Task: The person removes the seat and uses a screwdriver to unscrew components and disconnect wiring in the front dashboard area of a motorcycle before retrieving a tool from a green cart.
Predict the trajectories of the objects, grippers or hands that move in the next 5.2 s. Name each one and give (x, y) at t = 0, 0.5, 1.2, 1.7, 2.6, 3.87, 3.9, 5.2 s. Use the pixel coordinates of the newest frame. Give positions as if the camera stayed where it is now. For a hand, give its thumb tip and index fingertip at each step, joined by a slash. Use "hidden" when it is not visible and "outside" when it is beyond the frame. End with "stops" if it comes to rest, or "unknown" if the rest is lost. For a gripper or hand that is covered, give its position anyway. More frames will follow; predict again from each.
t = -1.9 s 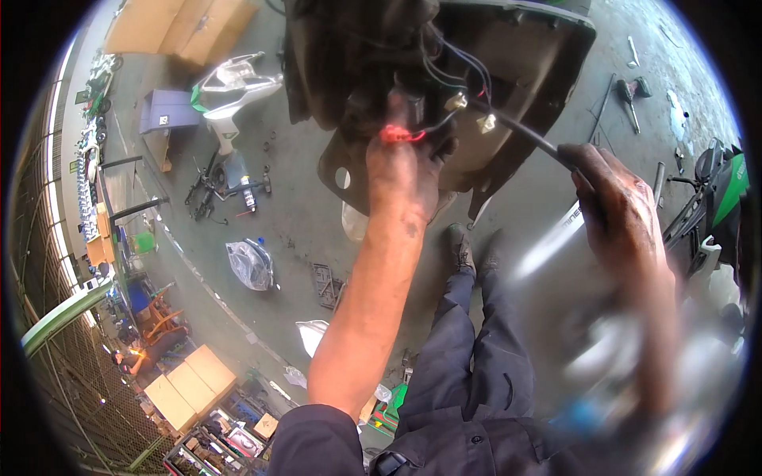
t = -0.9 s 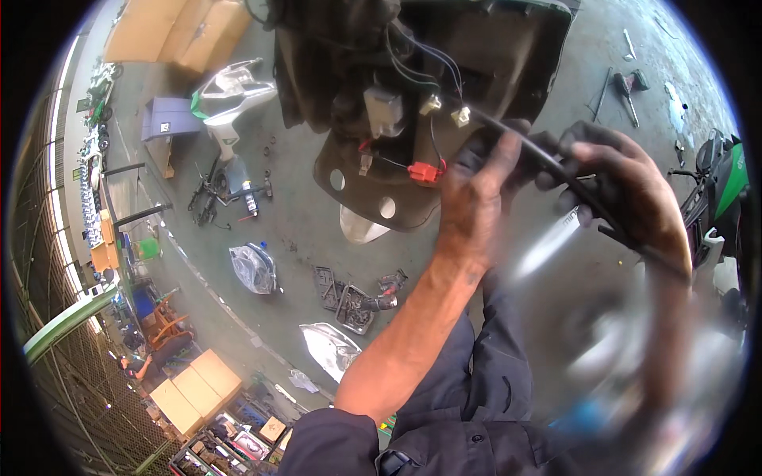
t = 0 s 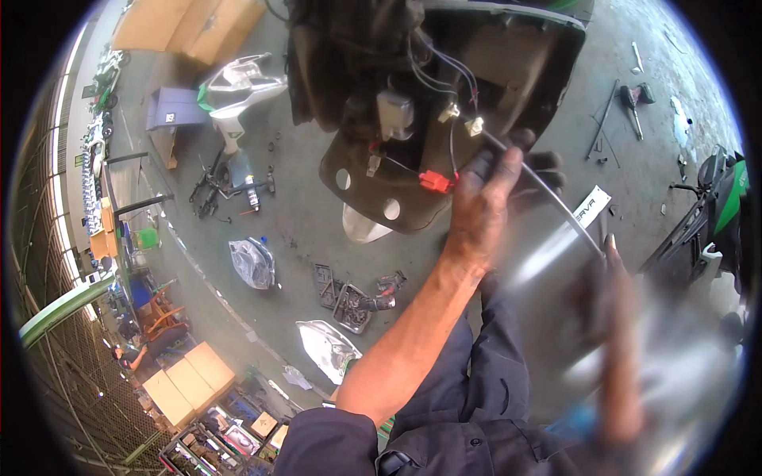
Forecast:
left hand: (514, 144)/(532, 142) (538, 131)/(532, 150) (530, 136)/(530, 160) (544, 173)/(550, 174) (530, 152)/(545, 170) (522, 151)/(535, 154) (522, 150)/(535, 152) (703, 184)/(669, 199)
right hand: (614, 238)/(598, 275) (614, 263)/(620, 247) (606, 265)/(613, 242) (628, 256)/(610, 271) (613, 255)/(613, 247) (575, 219)/(589, 189) (576, 218)/(589, 189) (533, 218)/(531, 215)

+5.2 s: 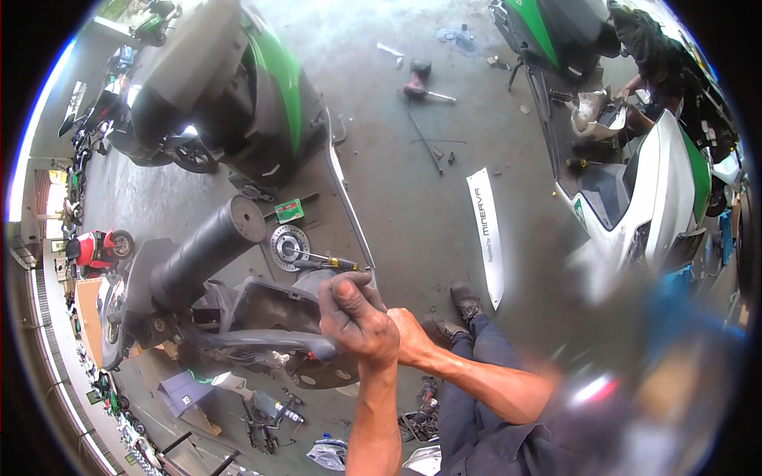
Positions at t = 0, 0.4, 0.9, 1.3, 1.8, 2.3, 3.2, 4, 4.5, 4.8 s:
metal T-handle socket wrench: hidden hidden (419, 333) (398, 281) (372, 215) (349, 158) (298, 189) hidden hidden hidden
left hand: (335, 282)/(364, 285) (341, 259)/(366, 268) (378, 412)/(363, 404) (409, 412)/(365, 399) (267, 338)/(293, 307) (326, 344)/(311, 324) (392, 334)/(391, 382) (302, 275)/(285, 330) (410, 397)/(408, 392) outside/(438, 468)
right hand: (364, 343)/(373, 333) (363, 333)/(371, 329) (475, 312)/(475, 319) (574, 318)/(571, 332) (525, 234)/(529, 227) (378, 166)/(375, 162) (326, 195)/(318, 193) (376, 127)/(380, 129) (381, 175)/(385, 175) (428, 223)/(432, 218)

